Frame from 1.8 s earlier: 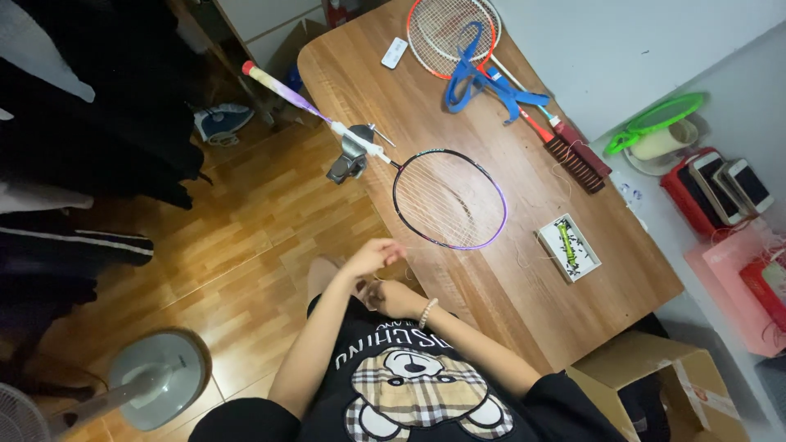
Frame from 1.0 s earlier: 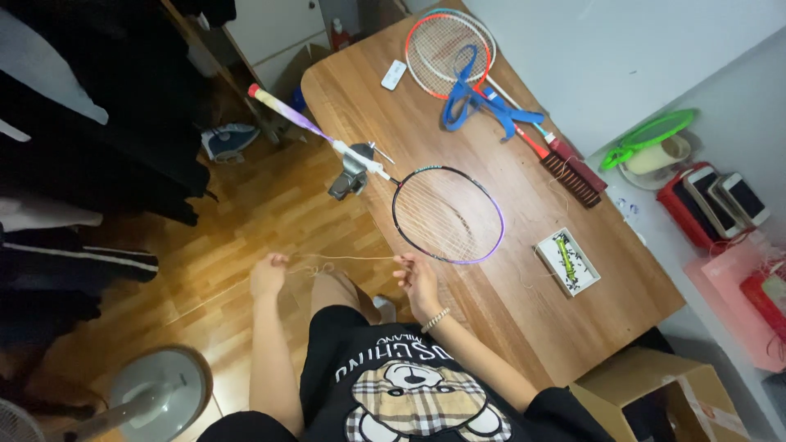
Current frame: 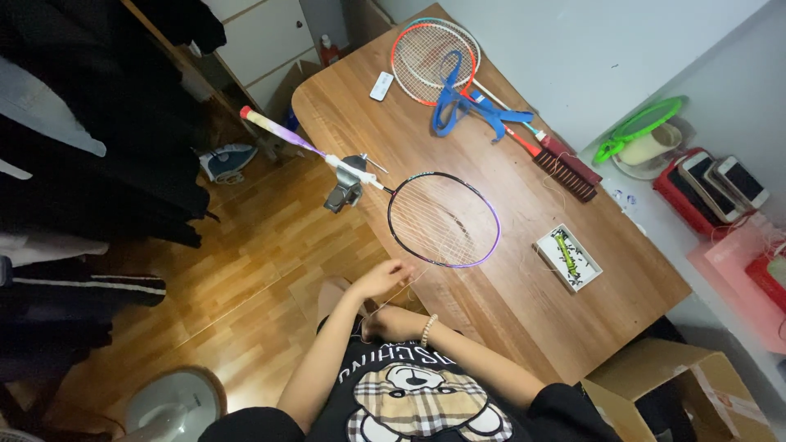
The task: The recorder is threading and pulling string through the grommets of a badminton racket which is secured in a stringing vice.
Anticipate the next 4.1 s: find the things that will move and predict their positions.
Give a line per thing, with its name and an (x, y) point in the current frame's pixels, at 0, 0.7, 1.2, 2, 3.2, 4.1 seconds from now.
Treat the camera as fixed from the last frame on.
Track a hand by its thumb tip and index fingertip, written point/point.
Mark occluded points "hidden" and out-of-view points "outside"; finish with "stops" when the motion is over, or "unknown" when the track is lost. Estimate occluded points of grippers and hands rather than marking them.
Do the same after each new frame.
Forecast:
thin racket string: (389, 298) (368, 257) (361, 256) (401, 281) (362, 263) (400, 278)
left hand: (412, 269)/(412, 275) (339, 263)/(344, 265) (305, 249)/(314, 256) (403, 276)/(410, 278) (309, 258)/(318, 264) (409, 259)/(417, 268)
right hand: (371, 335)/(367, 341) (401, 266)/(395, 260) (427, 258)/(414, 259) (361, 325)/(359, 332) (431, 262)/(421, 261) (374, 322)/(374, 317)

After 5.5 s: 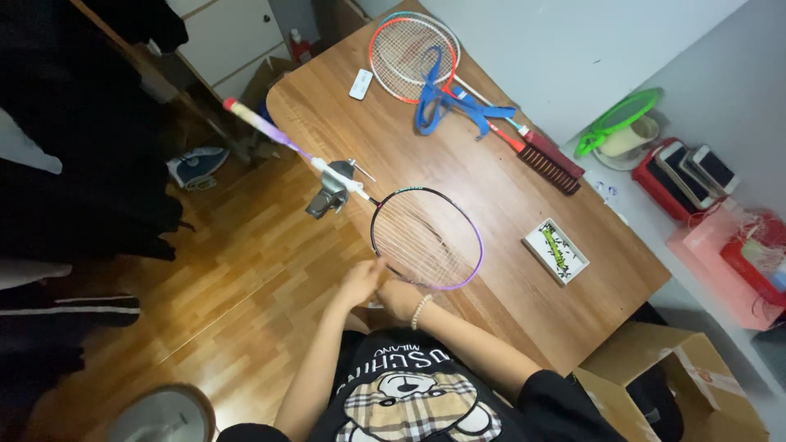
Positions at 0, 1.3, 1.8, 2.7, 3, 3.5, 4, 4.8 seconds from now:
purple and black badminton racket: (415, 230) (415, 230) (408, 209) (409, 228) (405, 226) (405, 234) stops
thin racket string: (383, 275) (322, 257) (380, 245) (467, 226) (485, 212) (554, 198) (480, 192) (490, 202)
left hand: (376, 256)/(374, 258) (253, 257)/(264, 258) (331, 268)/(330, 278) (402, 267)/(406, 271) (384, 237)/(367, 213) (471, 214)/(469, 212) (474, 164)/(473, 171) (463, 217)/(463, 210)
right hand: (377, 310)/(375, 300) (413, 254)/(401, 253) (458, 203)/(457, 195) (469, 212)/(461, 218) (513, 199)/(504, 205) (596, 188)/(586, 192) (480, 218)/(490, 204) (520, 189)/(523, 192)

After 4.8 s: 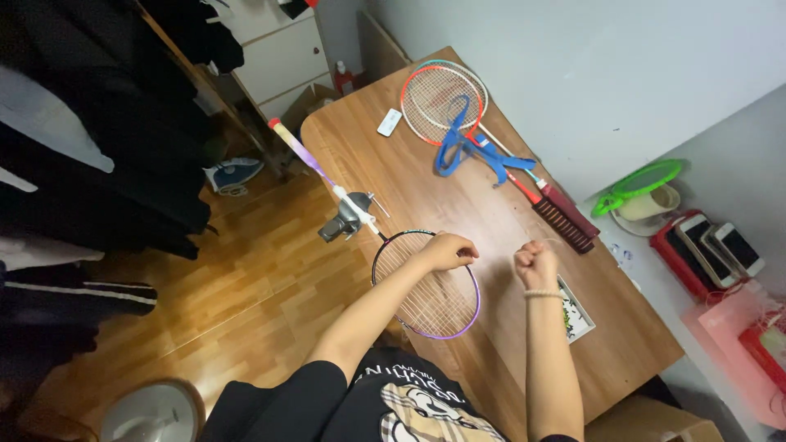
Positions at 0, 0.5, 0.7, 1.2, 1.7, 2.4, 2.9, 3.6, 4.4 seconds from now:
thin racket string: (504, 250) (540, 235) (494, 226) (513, 215) (513, 225) (554, 210) (524, 213) (551, 182) (487, 244)
left hand: (474, 262)/(475, 255) (477, 244)/(473, 246) (491, 208)/(488, 213) (495, 218)/(490, 205) (482, 218)/(480, 225) (482, 258)/(483, 248) (479, 211)/(481, 216) (494, 230)/(493, 201) (493, 226)/(496, 234)
right hand: (536, 240)/(539, 244) (610, 228)/(613, 225) (498, 242)/(503, 233) (543, 211)/(534, 212) (539, 233)/(545, 221) (637, 170)/(629, 180) (570, 212)/(569, 210) (595, 184)/(597, 187) (470, 255)/(470, 257)

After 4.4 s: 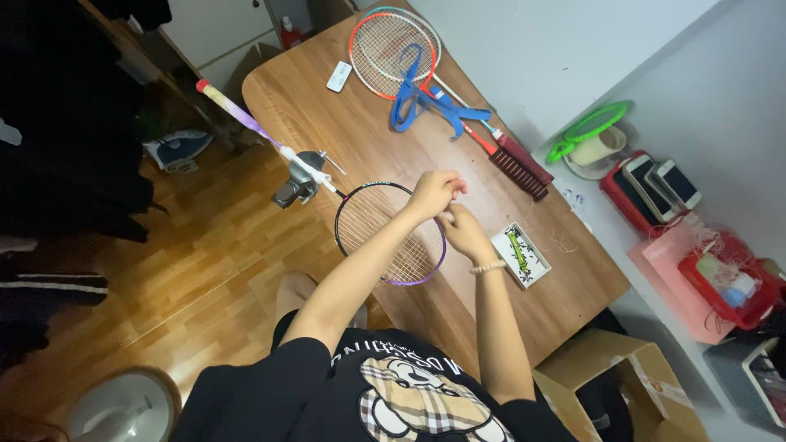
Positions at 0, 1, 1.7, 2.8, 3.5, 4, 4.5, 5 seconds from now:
purple and black badminton racket: (379, 223) (379, 228) (372, 240) (372, 240) (386, 224) (382, 229) stops
thin racket string: (454, 203) (515, 185) (472, 180) (480, 186) (474, 180) (630, 154) (429, 209) (407, 250)
left hand: (459, 183)/(462, 192) (436, 214)/(433, 213) (451, 174)/(446, 180) (448, 186)/(454, 193) (440, 210)/(439, 202) (442, 218)/(438, 216) (427, 191)/(426, 196) (374, 201)/(378, 202)
right hand: (438, 215)/(439, 217) (602, 162)/(601, 168) (485, 189)/(484, 176) (508, 182)/(507, 167) (492, 158)/(492, 161) (640, 137)/(633, 129) (435, 226)/(431, 221) (427, 247)/(439, 228)

